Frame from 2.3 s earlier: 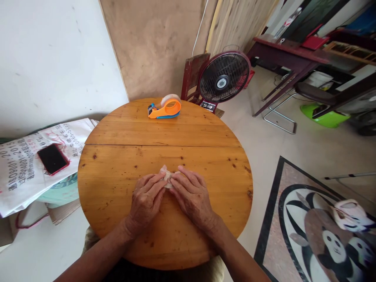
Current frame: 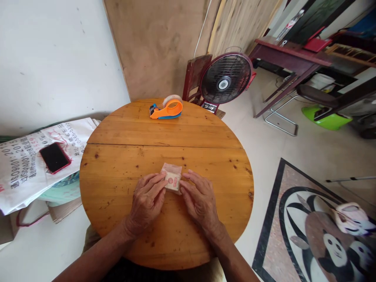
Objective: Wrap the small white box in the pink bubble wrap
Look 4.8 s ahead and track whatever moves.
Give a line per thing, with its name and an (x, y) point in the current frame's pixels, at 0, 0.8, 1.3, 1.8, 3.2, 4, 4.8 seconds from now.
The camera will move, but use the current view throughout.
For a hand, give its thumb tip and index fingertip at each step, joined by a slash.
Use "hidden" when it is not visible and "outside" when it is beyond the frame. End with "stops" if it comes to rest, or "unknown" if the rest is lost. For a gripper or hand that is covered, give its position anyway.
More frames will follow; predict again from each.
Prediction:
right hand: (186, 188)/(179, 183) (176, 164)/(172, 162) (174, 176)/(170, 178) (179, 187)/(169, 181) (179, 196)/(167, 185) (177, 200)/(167, 187) (193, 206)/(188, 192)

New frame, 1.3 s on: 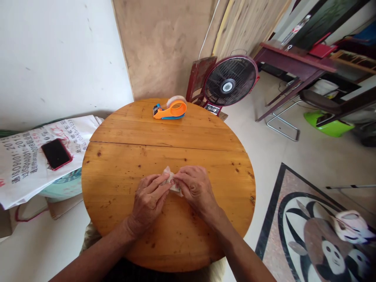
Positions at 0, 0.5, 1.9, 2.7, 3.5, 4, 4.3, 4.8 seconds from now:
right hand: (176, 177)/(172, 179) (181, 189)/(171, 182) (181, 198)/(170, 186) (179, 202)/(169, 188) (195, 208)/(190, 194) (205, 208)/(202, 195) (203, 197)/(200, 186) (180, 167)/(177, 158)

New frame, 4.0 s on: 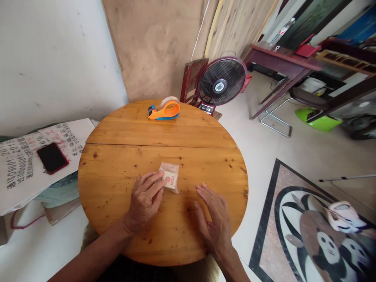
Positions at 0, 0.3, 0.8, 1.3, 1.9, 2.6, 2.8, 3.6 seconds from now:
right hand: (199, 202)/(196, 190) (198, 192)/(194, 182) (176, 165)/(172, 156) (172, 167)/(169, 172) (172, 181)/(166, 178) (173, 186)/(169, 180) stops

